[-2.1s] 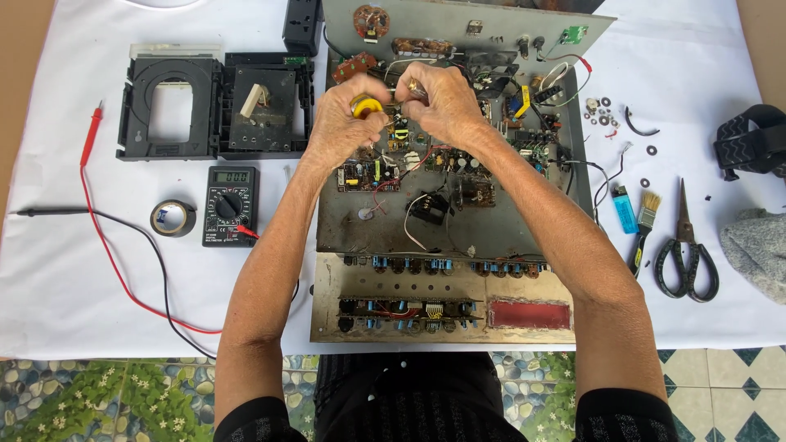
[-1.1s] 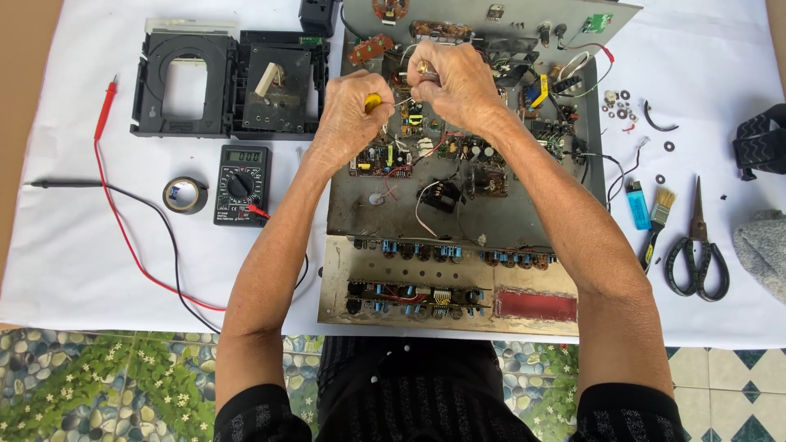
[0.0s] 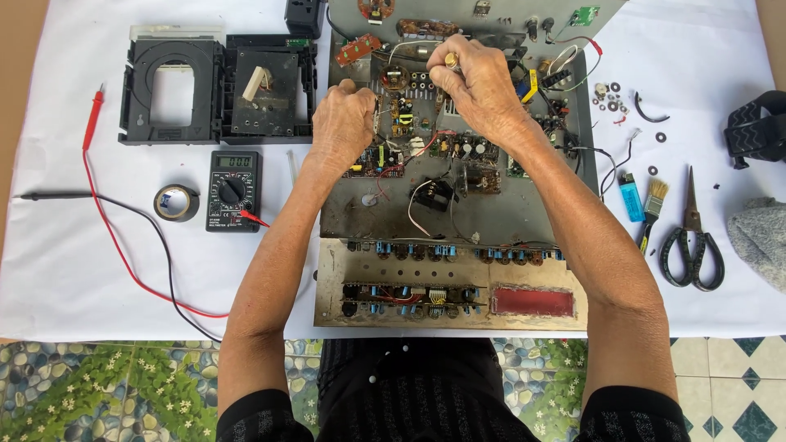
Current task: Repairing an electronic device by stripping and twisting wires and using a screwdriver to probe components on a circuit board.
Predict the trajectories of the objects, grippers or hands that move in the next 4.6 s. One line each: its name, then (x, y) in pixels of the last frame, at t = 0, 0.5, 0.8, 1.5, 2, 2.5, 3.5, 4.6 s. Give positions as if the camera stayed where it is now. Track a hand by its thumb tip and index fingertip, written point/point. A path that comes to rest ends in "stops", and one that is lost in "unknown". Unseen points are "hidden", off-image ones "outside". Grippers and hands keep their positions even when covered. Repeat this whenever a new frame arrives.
screwdriver with brown handle and gold cap: (452, 61) (459, 64) (463, 65) (464, 67) (452, 74) (466, 70) (441, 85) (442, 84)
left hand: (358, 113)/(364, 116) (375, 120)/(385, 106) (383, 124)/(383, 114) (362, 112)/(367, 107) (361, 119)/(374, 108) (380, 130)/(389, 117) (386, 128)/(390, 124) (381, 122)/(392, 118)
right hand: (433, 70)/(431, 70) (441, 69)/(440, 75) (440, 74)/(439, 68) (431, 76)/(436, 72) (423, 82)/(427, 81) (434, 77)/(440, 78) (412, 92)/(416, 87) (416, 90)/(419, 85)

